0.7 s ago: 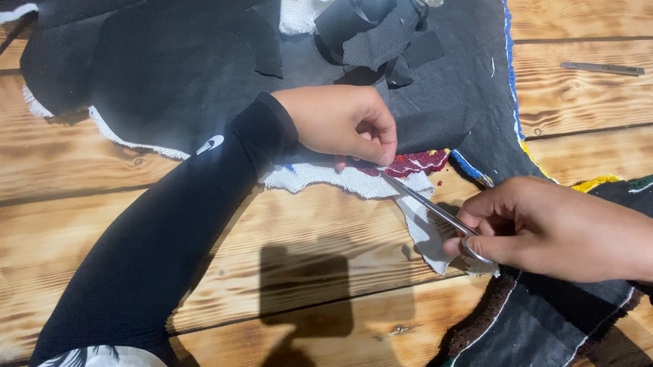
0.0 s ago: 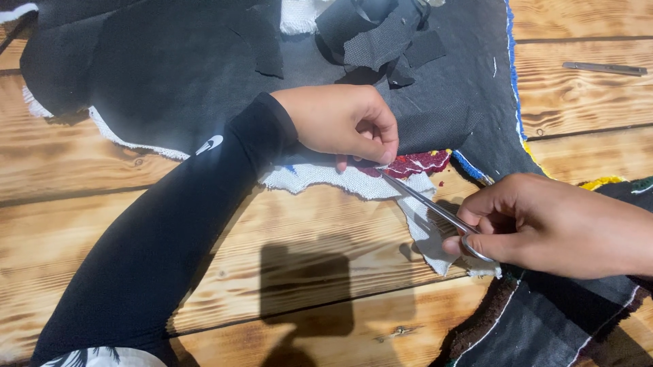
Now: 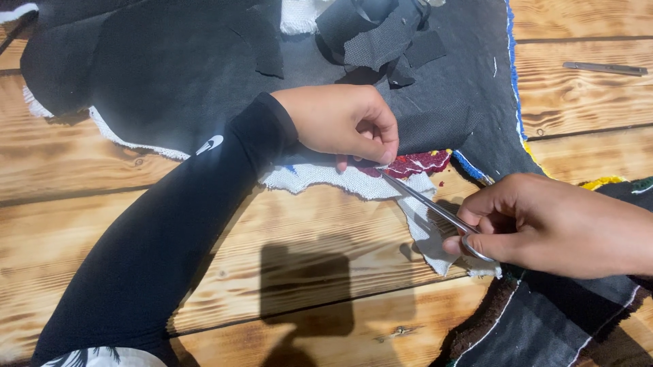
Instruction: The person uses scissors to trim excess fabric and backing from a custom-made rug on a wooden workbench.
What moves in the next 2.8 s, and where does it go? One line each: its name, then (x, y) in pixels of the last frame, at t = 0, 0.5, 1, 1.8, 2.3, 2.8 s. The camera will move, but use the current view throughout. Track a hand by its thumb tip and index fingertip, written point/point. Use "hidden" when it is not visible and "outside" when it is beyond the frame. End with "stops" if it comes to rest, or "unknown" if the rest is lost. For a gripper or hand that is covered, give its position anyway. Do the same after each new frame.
right hand: (454, 253)/(506, 248) (461, 252)/(491, 256) (442, 253)/(495, 259) (459, 251)/(482, 255) (449, 252)/(442, 260) (443, 260)/(435, 258)

